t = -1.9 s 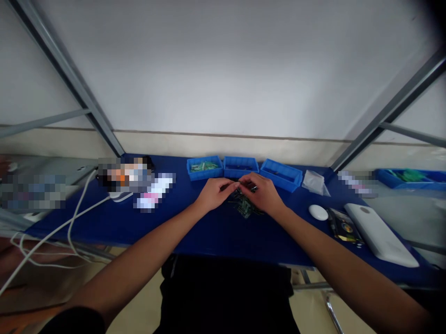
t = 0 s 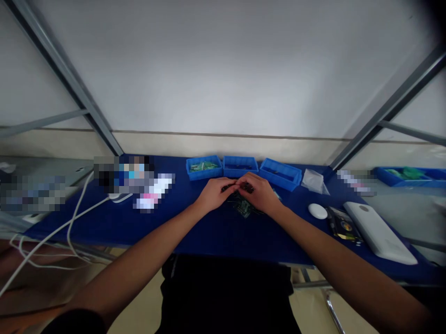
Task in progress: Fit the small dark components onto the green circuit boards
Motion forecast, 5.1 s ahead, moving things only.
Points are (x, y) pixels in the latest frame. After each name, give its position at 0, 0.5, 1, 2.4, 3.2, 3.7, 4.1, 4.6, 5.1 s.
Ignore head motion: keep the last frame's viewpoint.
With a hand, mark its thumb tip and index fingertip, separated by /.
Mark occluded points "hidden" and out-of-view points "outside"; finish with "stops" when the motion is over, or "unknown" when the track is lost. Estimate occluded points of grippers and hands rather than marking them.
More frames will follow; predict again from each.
small dark component: (238, 183) (236, 180) (239, 182) (253, 171) hidden hidden hidden hidden hidden
left hand: (238, 187)/(242, 185) (234, 185)/(239, 177) (238, 186)/(240, 188) (234, 189)/(236, 184) (226, 186)/(234, 181) (232, 184)/(236, 179) (233, 185)/(237, 179) (236, 185)/(233, 184) (237, 183)/(238, 185)
right hand: (240, 187)/(238, 187) (239, 187)/(237, 182) (239, 186)/(239, 187) (255, 170)/(252, 170) (244, 181)/(240, 180) (239, 185)/(236, 183) (237, 186)/(236, 183) (236, 188)/(236, 186) (241, 183)/(239, 181)

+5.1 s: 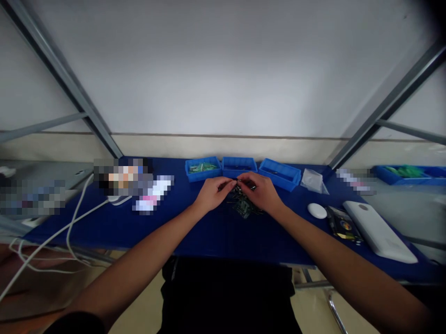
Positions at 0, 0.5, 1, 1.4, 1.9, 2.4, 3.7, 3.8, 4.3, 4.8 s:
left hand: (236, 183)/(238, 185) (234, 186)/(238, 183) (233, 183)/(234, 175) (236, 183)/(238, 188) (233, 185)/(237, 181) (233, 182)/(235, 178) (234, 184)/(235, 184) stops

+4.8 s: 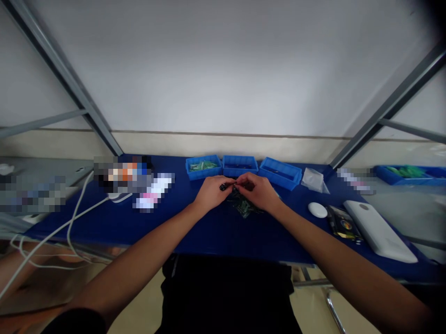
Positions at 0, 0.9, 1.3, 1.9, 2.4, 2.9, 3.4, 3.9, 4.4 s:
small dark component: (235, 182) (252, 170) hidden hidden hidden hidden hidden hidden hidden
right hand: (237, 187)/(238, 185) (252, 169)/(249, 170) (246, 182)/(241, 180) (246, 185)/(241, 182) (244, 187)/(242, 186) (243, 178)/(242, 174) (240, 180)/(240, 177) (240, 184)/(236, 176) (241, 181)/(240, 179)

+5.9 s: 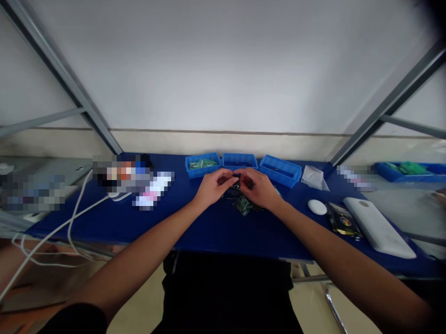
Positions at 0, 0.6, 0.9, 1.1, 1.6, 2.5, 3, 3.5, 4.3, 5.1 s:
small dark component: (238, 176) (235, 176) (234, 176) (236, 177) (235, 174) (235, 175) (238, 176) (235, 176) (236, 179) (266, 165)
right hand: (242, 184)/(235, 176) (238, 184)/(235, 180) (240, 181)/(236, 176) (243, 178)/(240, 167) (242, 180)/(235, 175) (243, 178)/(236, 176) (243, 183)/(235, 174) (239, 181)/(239, 180) (239, 182)/(237, 183) (265, 166)/(263, 164)

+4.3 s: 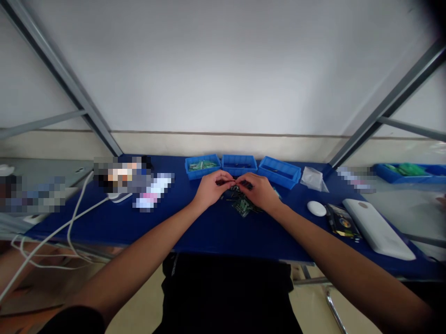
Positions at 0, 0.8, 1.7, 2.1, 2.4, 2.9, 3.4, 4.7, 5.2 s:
small dark component: (236, 180) (266, 166) hidden hidden hidden hidden hidden hidden hidden
left hand: (235, 183)/(232, 180) (233, 188)/(233, 182) (232, 190)/(233, 189) (232, 190)/(233, 190) (233, 187)/(237, 185) (234, 185)/(241, 182) (234, 183)/(240, 177) (234, 179)/(231, 166) (235, 182)/(237, 177)
right hand: (238, 183)/(237, 184) (264, 167)/(262, 165) (241, 186)/(239, 185) (248, 186)/(243, 186) (249, 180)/(242, 176) (243, 182)/(234, 171) (241, 181)/(240, 180) (244, 181)/(235, 172) (238, 183)/(236, 180)

